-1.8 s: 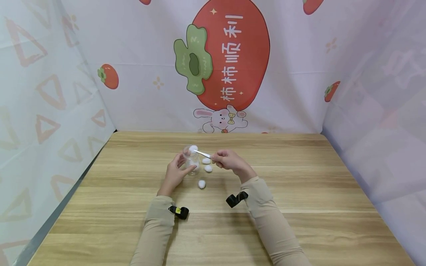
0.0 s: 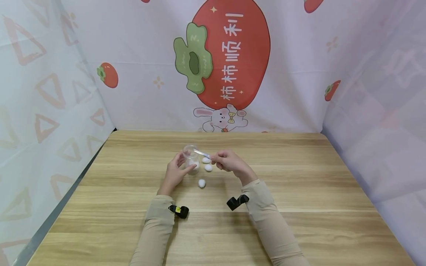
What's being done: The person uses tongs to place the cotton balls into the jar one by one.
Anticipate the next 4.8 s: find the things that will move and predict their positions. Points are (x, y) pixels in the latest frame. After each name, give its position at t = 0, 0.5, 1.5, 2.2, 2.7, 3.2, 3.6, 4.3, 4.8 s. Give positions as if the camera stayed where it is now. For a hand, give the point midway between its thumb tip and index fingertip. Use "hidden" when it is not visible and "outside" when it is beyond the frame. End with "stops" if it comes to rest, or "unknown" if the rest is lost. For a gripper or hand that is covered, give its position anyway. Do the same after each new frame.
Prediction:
metal tweezers: (204, 154) (209, 159) (215, 165) (216, 170) (216, 175) (217, 178) (216, 181) (214, 183) (212, 185)
right hand: (211, 162) (216, 167) (222, 173) (223, 177) (225, 181) (225, 185) (224, 187) (223, 189) (221, 190)

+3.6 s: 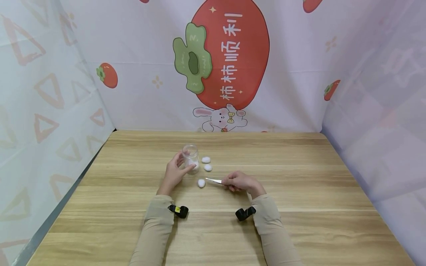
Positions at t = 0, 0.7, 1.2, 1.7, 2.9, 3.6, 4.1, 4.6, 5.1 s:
metal tweezers: (216, 181) (214, 183) (212, 184) (211, 184) (215, 175) (218, 164) (218, 163) (217, 161) (216, 159)
white cotton ball: (202, 183) (202, 183) (201, 183) (200, 182) (205, 170) (210, 157) (210, 156) (208, 153) (206, 150)
right hand: (224, 187) (223, 189) (221, 190) (218, 189) (222, 182) (224, 174) (224, 172) (223, 170) (222, 167)

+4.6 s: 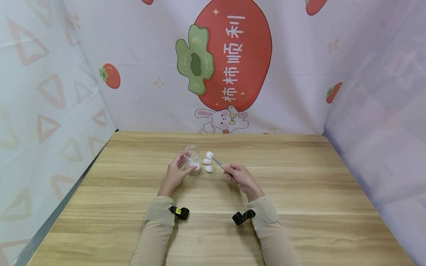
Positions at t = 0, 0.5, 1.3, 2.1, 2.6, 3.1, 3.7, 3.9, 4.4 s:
metal tweezers: (218, 163) (218, 160) (214, 156) (207, 155) (205, 155) (203, 156) (203, 156) (203, 156) (206, 155)
white cotton ball: (210, 154) (208, 151) (204, 148) (197, 149) (195, 148) (193, 149) (192, 151) (194, 156) hidden
right hand: (224, 171) (223, 168) (219, 165) (213, 165) stops

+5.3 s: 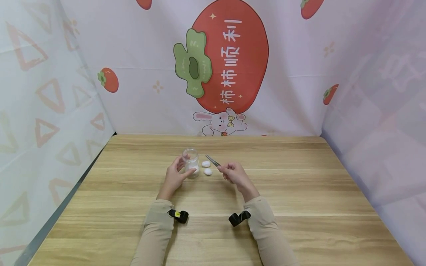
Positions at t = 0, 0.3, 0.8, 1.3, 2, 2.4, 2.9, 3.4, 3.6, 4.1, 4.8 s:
metal tweezers: (213, 161) (215, 164) (218, 166) (216, 167) (215, 167) (215, 168) (213, 168) (215, 169) (217, 169) (221, 168) (222, 167)
right hand: (219, 171) (220, 174) (223, 175) (222, 175) (221, 175) (220, 175) (219, 174) (220, 175) (223, 175) (227, 176) (229, 175)

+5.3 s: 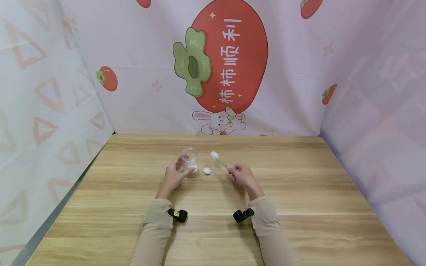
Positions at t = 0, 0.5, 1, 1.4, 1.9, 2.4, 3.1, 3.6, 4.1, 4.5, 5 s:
metal tweezers: (222, 163) (222, 162) (218, 160) (216, 158) (214, 157) (208, 157) (205, 158) (204, 159) (207, 159) (208, 161) (210, 162)
white cotton ball: (214, 155) (214, 153) (208, 151) (206, 149) (203, 148) (197, 148) (192, 156) hidden hidden hidden hidden
right hand: (229, 172) (228, 170) (224, 169) (222, 167) (220, 165) (215, 165) (212, 166) (211, 167) (214, 168) (216, 170) (218, 171)

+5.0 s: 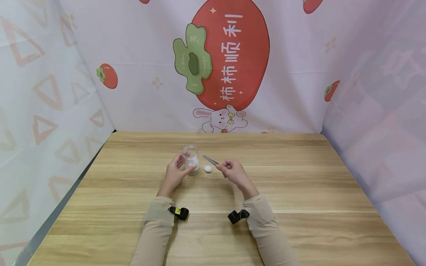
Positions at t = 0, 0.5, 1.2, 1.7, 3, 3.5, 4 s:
metal tweezers: (211, 160) (214, 161) (216, 166) (216, 169) stops
right hand: (219, 169) (221, 171) (223, 173) (223, 176) stops

